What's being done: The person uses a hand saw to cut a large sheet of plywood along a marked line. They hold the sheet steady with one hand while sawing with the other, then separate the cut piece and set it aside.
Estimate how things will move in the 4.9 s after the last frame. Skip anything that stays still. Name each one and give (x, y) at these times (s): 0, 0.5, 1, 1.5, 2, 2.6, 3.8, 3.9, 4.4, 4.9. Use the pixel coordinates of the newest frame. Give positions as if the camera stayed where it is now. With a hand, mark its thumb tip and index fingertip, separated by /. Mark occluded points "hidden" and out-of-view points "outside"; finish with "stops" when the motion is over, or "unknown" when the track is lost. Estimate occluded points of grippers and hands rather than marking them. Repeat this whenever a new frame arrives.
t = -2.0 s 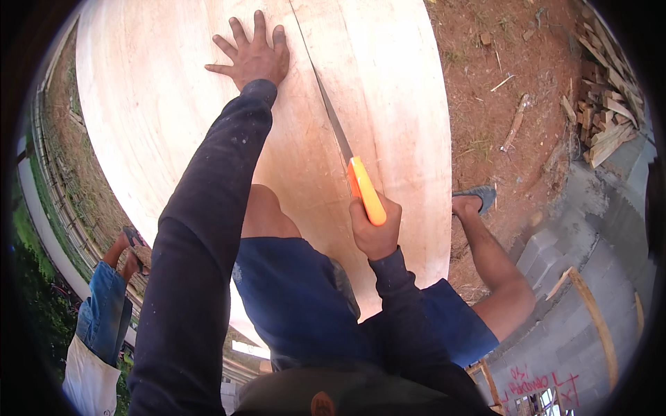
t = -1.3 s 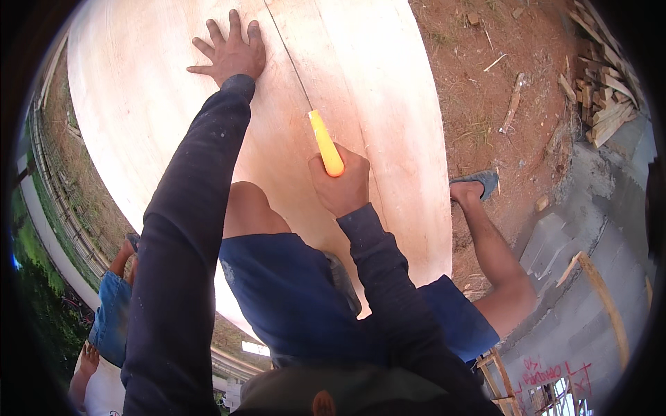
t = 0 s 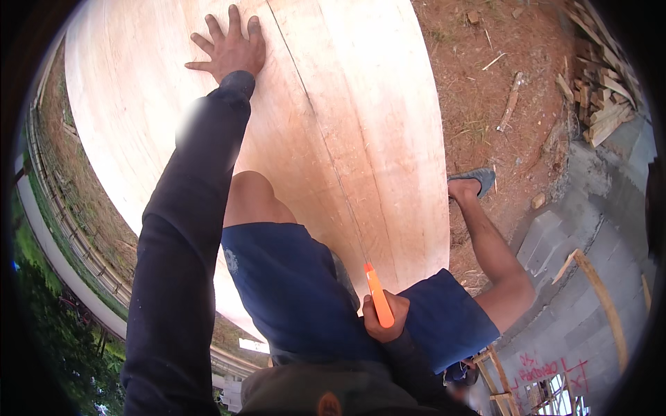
hand saw with orange handle: (368, 267) (360, 241) (342, 182) (330, 131) (324, 104) (325, 128) (353, 211) (370, 277) (333, 136) (333, 138)
right hand: (364, 286)/(366, 287) (361, 268)/(362, 266) (345, 222)/(349, 225) (333, 180)/(339, 187) (329, 153)/(335, 162) (331, 176)/(337, 180) (353, 242)/(356, 247) (370, 295)/(371, 298) (335, 171)/(340, 175) (376, 200)/(385, 181)

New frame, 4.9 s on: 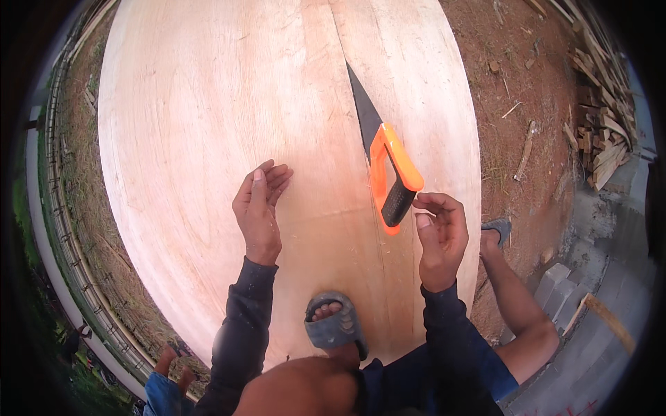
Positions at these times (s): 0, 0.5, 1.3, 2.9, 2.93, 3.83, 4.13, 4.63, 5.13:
hand saw with orange handle: (380, 140) (380, 140) (380, 140) (380, 140) (380, 140) (363, 117) (386, 235) (369, 123) (395, 276)
left hand: (254, 169)/(271, 158) (258, 202)/(308, 189) (171, 236)/(195, 219) (314, 168)/(310, 146) (317, 162)/(314, 140) (342, 137)/(341, 104) (345, 130)/(343, 105) unknown
right hand: (422, 218)/(432, 196) (270, 302)/(258, 260) (216, 334)/(190, 317) (432, 258)/(451, 236) (427, 255)/(449, 230) (357, 159)/(364, 148) (381, 280)/(399, 240) (369, 160)/(370, 147) (394, 318)/(405, 281)

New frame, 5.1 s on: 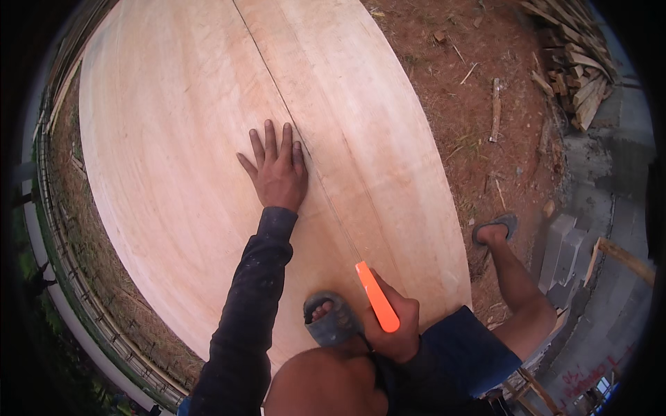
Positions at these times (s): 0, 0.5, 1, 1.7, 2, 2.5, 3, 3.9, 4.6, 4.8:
hand saw with orange handle: (361, 266) (392, 323) (358, 242) (376, 297) (321, 169) (373, 276) (394, 319) (319, 143) (320, 168) (386, 313)
right hand: (369, 306)/(371, 269) (398, 352)/(401, 321) (364, 284)/(365, 249) (384, 332)/(387, 296) (327, 210)/(330, 179) (382, 312)/(379, 276) (403, 350)/(402, 319) (323, 179)/(329, 180) (327, 207)/(329, 191) (395, 346)/(396, 314)

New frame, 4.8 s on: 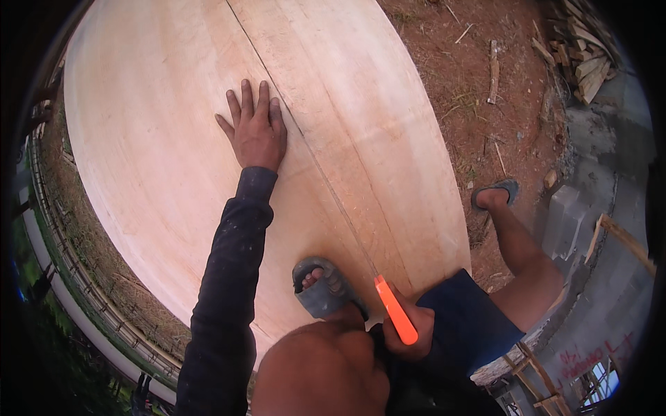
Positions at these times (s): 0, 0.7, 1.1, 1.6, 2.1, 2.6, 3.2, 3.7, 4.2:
hand saw with orange handle: (379, 280) (386, 290) (339, 203) (305, 122) (312, 111) (336, 190) (336, 193) (387, 296) (386, 305)
right hand: (389, 316)/(390, 281) (389, 315)/(390, 281) (350, 249)/(351, 211) (321, 171)/(321, 157) (319, 150)/(324, 149) (347, 236)/(347, 205) (348, 238)/(347, 203) (394, 333)/(395, 299) (390, 332)/(391, 299)

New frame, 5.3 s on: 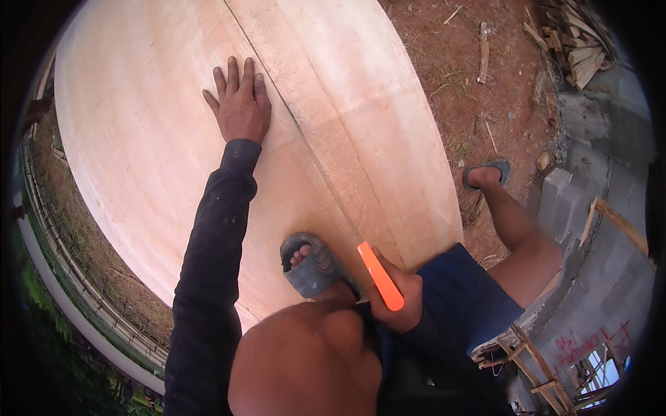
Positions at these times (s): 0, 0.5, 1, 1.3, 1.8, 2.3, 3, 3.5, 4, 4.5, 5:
hand saw with orange handle: (364, 248) (332, 173) (307, 125) (385, 285) (384, 283) (351, 216) (390, 292) (373, 268) (344, 194) (319, 163) (310, 127)
right hand: (374, 284)/(374, 246) (345, 221)/(343, 184) (323, 176)/(325, 149) (392, 321)/(393, 287) (391, 318)/(390, 282) (360, 260)/(362, 222) (397, 328)/(398, 295) (382, 304)/(382, 271) (356, 239)/(356, 203) (336, 211)/(336, 177) (325, 177)/(325, 158)

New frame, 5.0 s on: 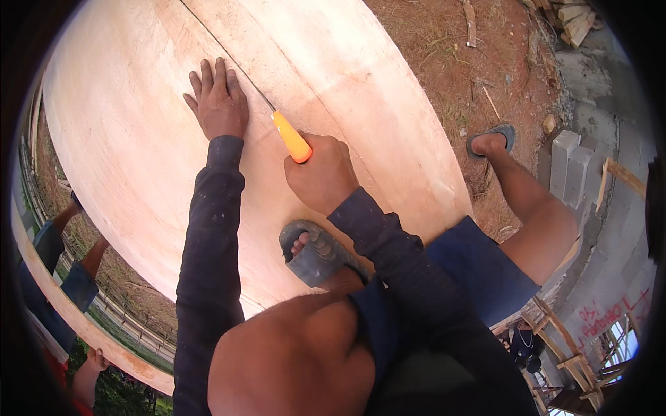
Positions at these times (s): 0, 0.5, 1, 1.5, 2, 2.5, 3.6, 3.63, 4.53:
hand saw with orange handle: (278, 118) (290, 128) (341, 207) (381, 266) (390, 284) (374, 268) (390, 290) (397, 298) (285, 172)
right hand: (301, 165)/(299, 146) (307, 168)/(310, 162) (358, 251)/(353, 215) (395, 301)/(387, 266) (395, 311)/(395, 277) (389, 301)/(386, 268) (398, 316)/(398, 289) (398, 318)/(398, 291) (303, 220)/(306, 180)

